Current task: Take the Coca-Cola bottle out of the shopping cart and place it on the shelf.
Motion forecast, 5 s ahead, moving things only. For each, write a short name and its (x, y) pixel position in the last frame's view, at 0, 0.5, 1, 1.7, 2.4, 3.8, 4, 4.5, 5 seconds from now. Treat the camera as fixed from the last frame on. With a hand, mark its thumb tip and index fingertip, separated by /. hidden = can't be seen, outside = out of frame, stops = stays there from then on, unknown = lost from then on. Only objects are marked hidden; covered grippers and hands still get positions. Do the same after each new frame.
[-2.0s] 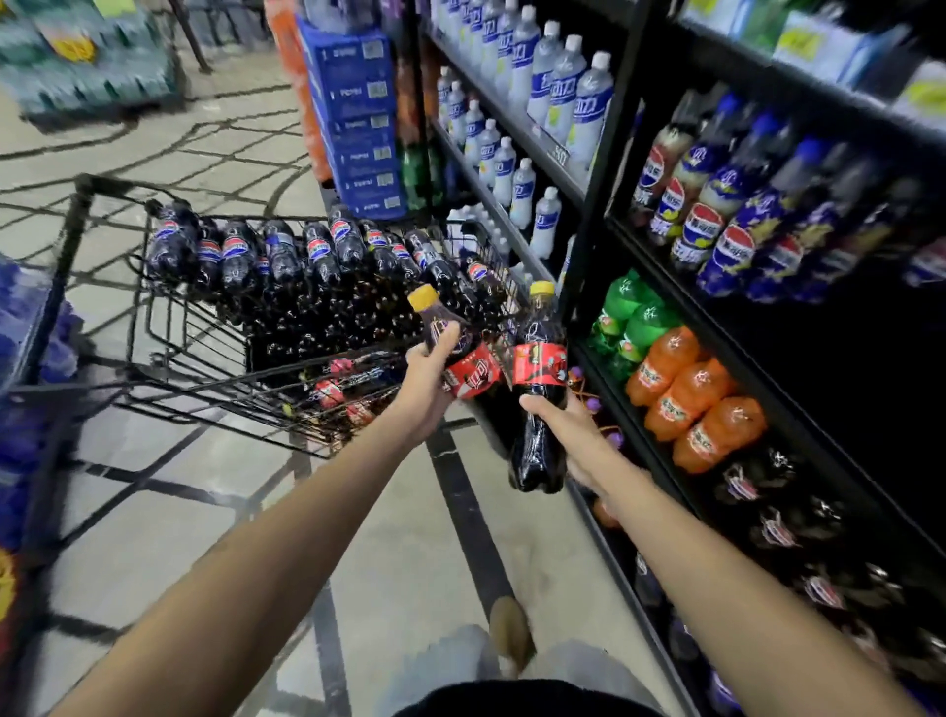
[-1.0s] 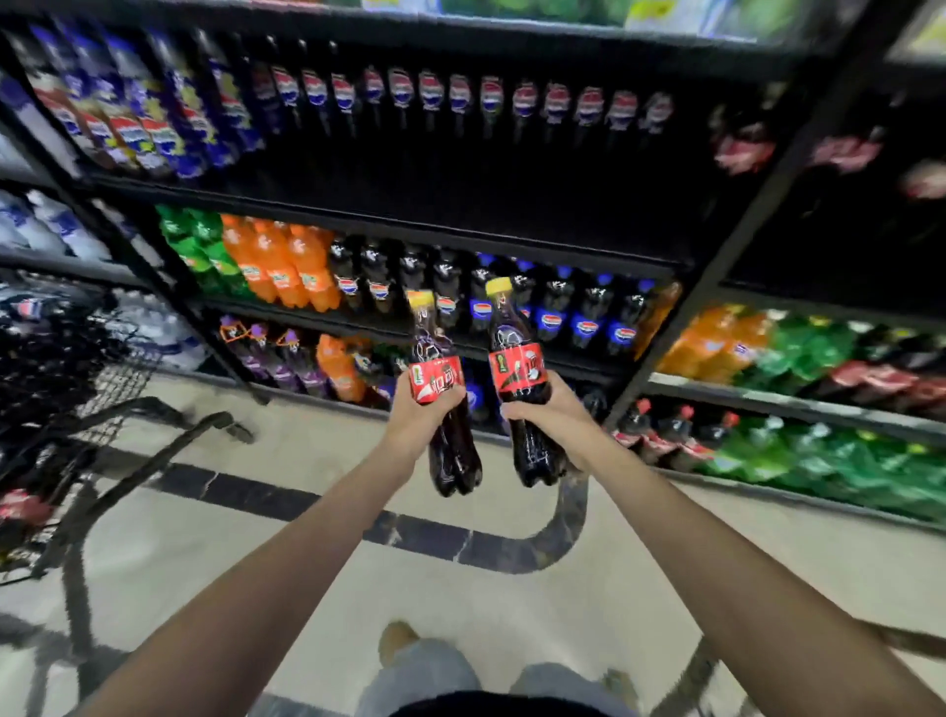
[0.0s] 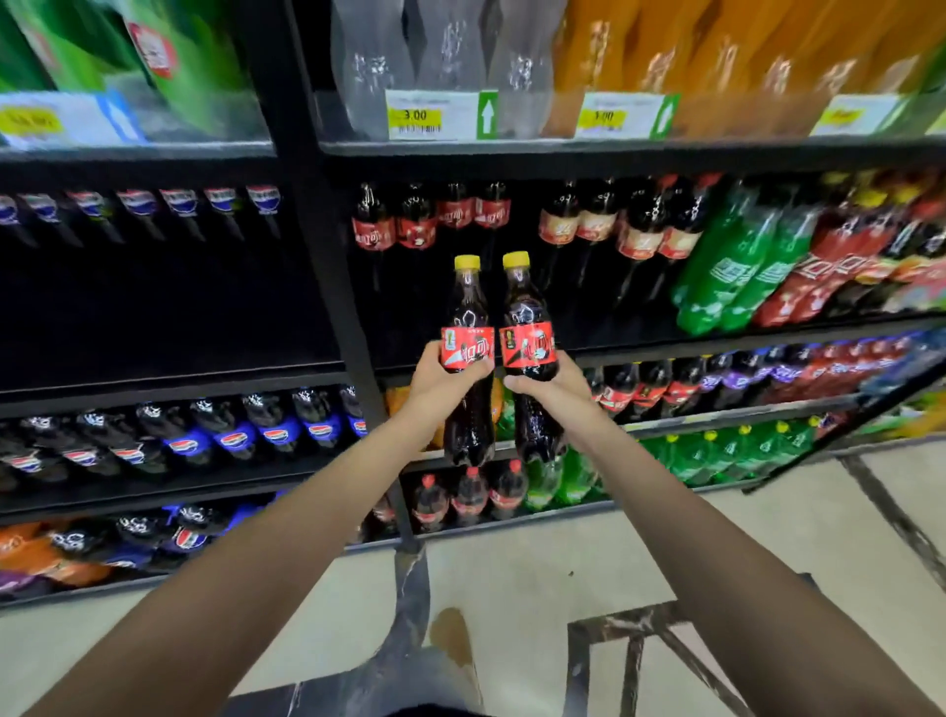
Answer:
Coca-Cola bottle with yellow cap: (469, 356) (457, 279) (464, 280) (459, 261) (458, 251) hidden hidden hidden hidden
Coca-Cola bottle with yellow cap: (529, 355) (507, 274) (510, 280) (503, 262) (502, 250) hidden hidden hidden hidden
left hand: (492, 360)/(466, 347) (476, 285)/(448, 257) (479, 294)/(449, 262) (465, 298)/(437, 288) (463, 289)/(439, 295) outside outside unknown
right hand: (502, 379)/(525, 356) (485, 294)/(507, 262) (486, 296)/(510, 263) (486, 301)/(505, 287) (486, 288)/(509, 271) (101, 652)/(119, 620) outside outside unknown

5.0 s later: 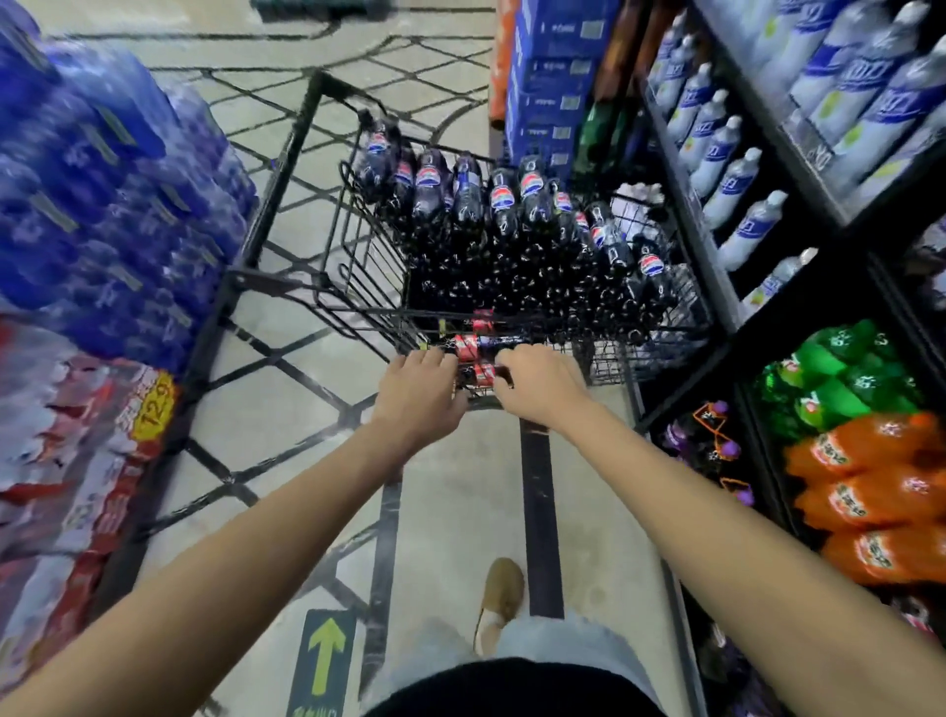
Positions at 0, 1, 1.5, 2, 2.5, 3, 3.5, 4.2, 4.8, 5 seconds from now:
Coca-Cola bottle with yellow cap: (473, 347) (473, 347) (469, 352) (469, 345) (468, 327) (469, 331) (472, 334) (462, 328) (468, 287) (490, 264)
Coca-Cola bottle with yellow cap: (485, 321) (485, 321) (483, 322) (485, 326) (485, 327) (487, 329) (487, 331) (493, 321) (527, 285) (554, 263)
left hand: (464, 386)/(448, 364) (464, 332)/(451, 325) (462, 360)/(449, 341) (460, 352)/(450, 335) (446, 325)/(434, 323) (447, 318)/(427, 325) (453, 319)/(447, 335) (457, 313)/(451, 327) (476, 275)/(436, 267) (503, 264)/(477, 238)
right hand: (495, 369)/(499, 360) (489, 314)/(489, 302) (495, 336)/(493, 314) (501, 336)/(502, 315) (495, 333)/(504, 315) (495, 334)/(502, 320) (495, 337)/(505, 321) (501, 330)/(507, 308) (529, 302)/(537, 273) (544, 283)/(561, 254)

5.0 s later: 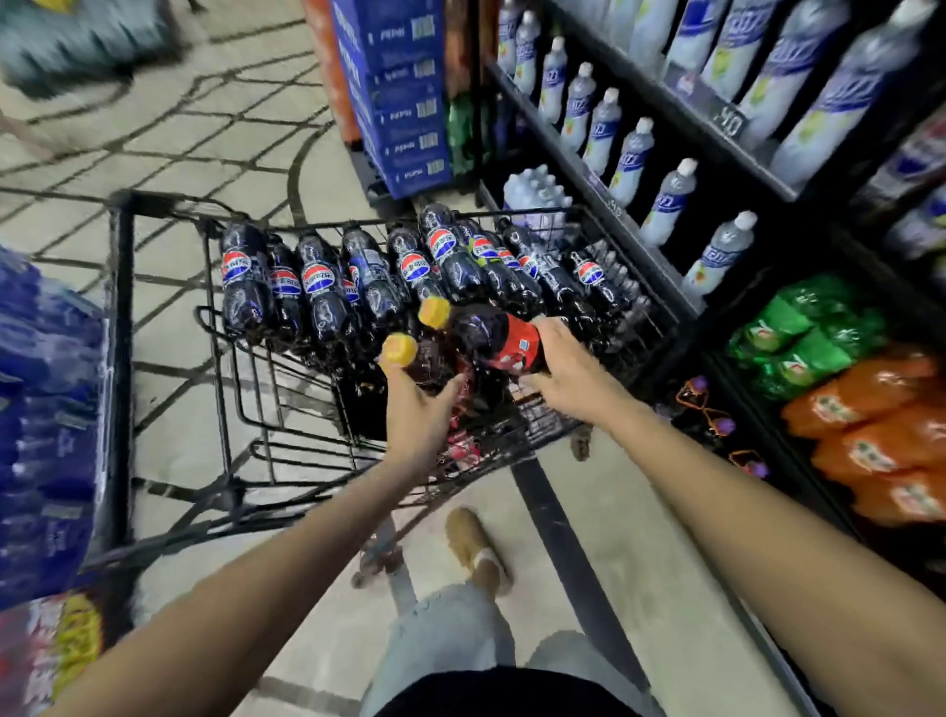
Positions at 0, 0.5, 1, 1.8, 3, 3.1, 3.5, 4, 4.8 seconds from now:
Coca-Cola bottle with yellow cap: (448, 384) (672, 541) outside hidden hidden hidden hidden hidden hidden
Coca-Cola bottle with yellow cap: (517, 347) (780, 529) outside hidden hidden hidden hidden hidden hidden
left hand: (462, 377)/(418, 357) (673, 488)/(630, 457) outside unknown
right hand: (516, 376)/(522, 334) (728, 545)/(770, 493) outside unknown

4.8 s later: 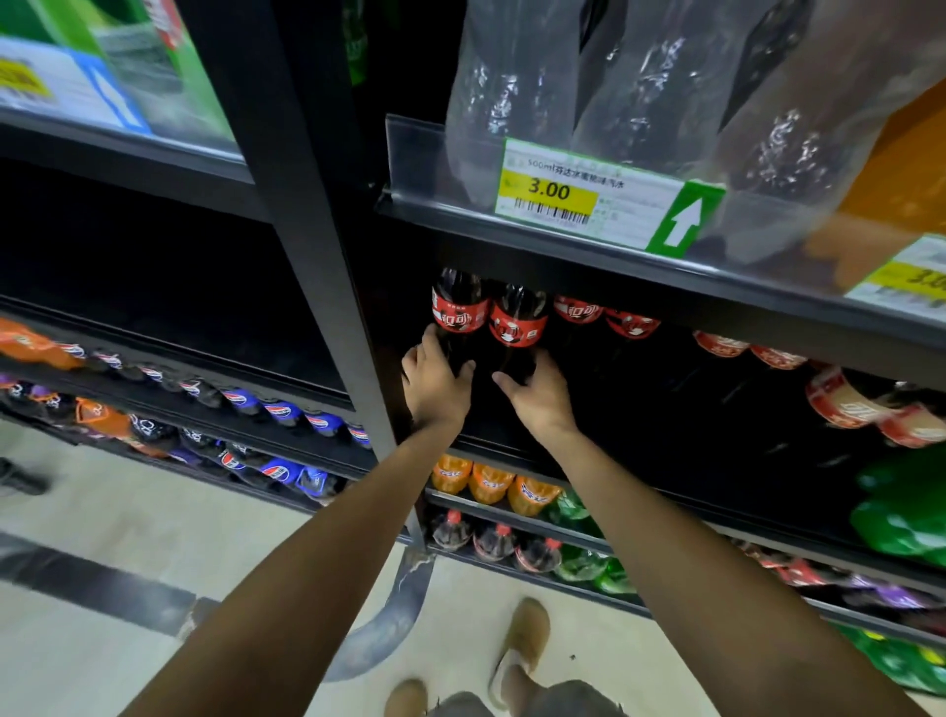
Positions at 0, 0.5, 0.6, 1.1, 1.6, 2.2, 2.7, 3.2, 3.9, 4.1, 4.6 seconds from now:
left hand: (466, 358)/(428, 325) (473, 358)/(428, 323) (476, 362)/(420, 327) (486, 465)/(476, 427) (372, 572)/(367, 502) outside outside outside outside outside outside
right hand: (492, 372)/(520, 349) (493, 369)/(523, 346) (495, 370)/(529, 349) (528, 478)/(541, 448) (488, 617)/(515, 559) outside outside outside outside outside outside

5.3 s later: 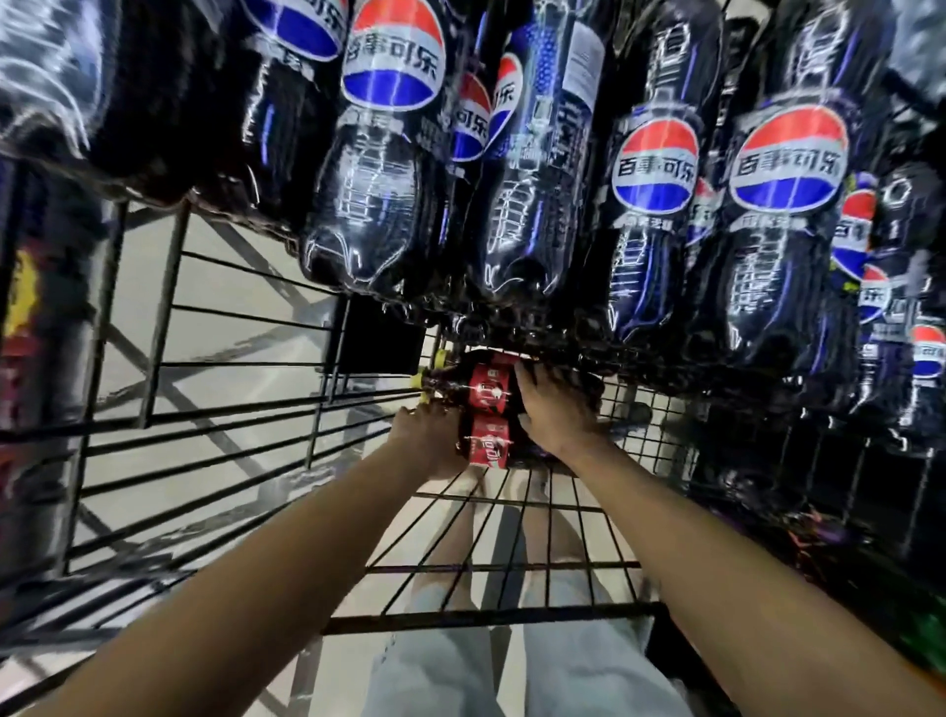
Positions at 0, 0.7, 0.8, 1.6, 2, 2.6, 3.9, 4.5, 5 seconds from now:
Coca-Cola bottle with yellow cap: (491, 441) (538, 469) (542, 472) outside hidden hidden outside outside outside
Coca-Cola bottle with yellow cap: (492, 389) (547, 415) (570, 424) outside outside outside hidden hidden outside
left hand: (470, 451)/(454, 411) (500, 483)/(492, 446) (513, 481)/(498, 451) unknown
right hand: (523, 411)/(520, 356) (570, 449)/(587, 377) (592, 458)/(613, 385) outside outside outside outside outside outside

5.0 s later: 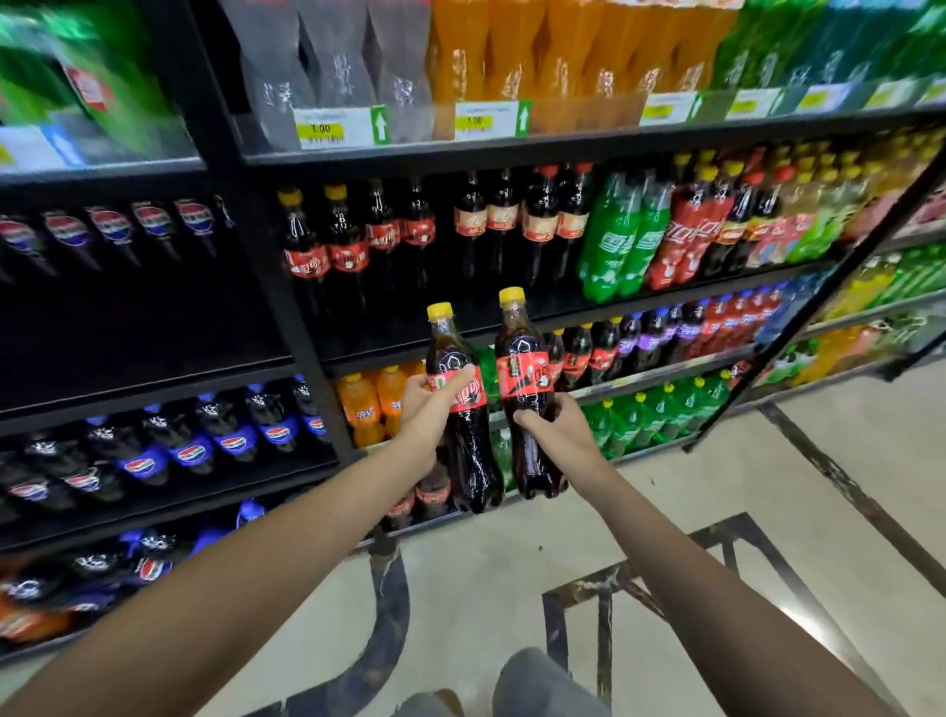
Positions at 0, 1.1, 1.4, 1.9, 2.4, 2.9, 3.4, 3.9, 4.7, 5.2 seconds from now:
Coca-Cola bottle with yellow cap: (460, 399) (409, 255) (405, 254) (402, 268) (391, 259) (390, 258) (390, 258) hidden hidden hidden
Coca-Cola bottle with yellow cap: (526, 386) (446, 252) (443, 257) (441, 266) (428, 253) (428, 253) (428, 253) hidden hidden hidden
left hand: (471, 366)/(437, 375) (413, 266)/(384, 244) (409, 262)/(373, 241) (418, 310)/(385, 308) (399, 303)/(378, 306) (399, 305)/(374, 312) (350, 387)/(330, 397) (66, 656)/(18, 682) outside unknown
right hand: (513, 409)/(534, 401) (431, 291)/(441, 267) (425, 292)/(442, 266) (436, 311)/(443, 293) (420, 298)/(433, 284) (420, 298)/(437, 289) (389, 367)/(395, 361) (138, 581)/(146, 566) outside unknown

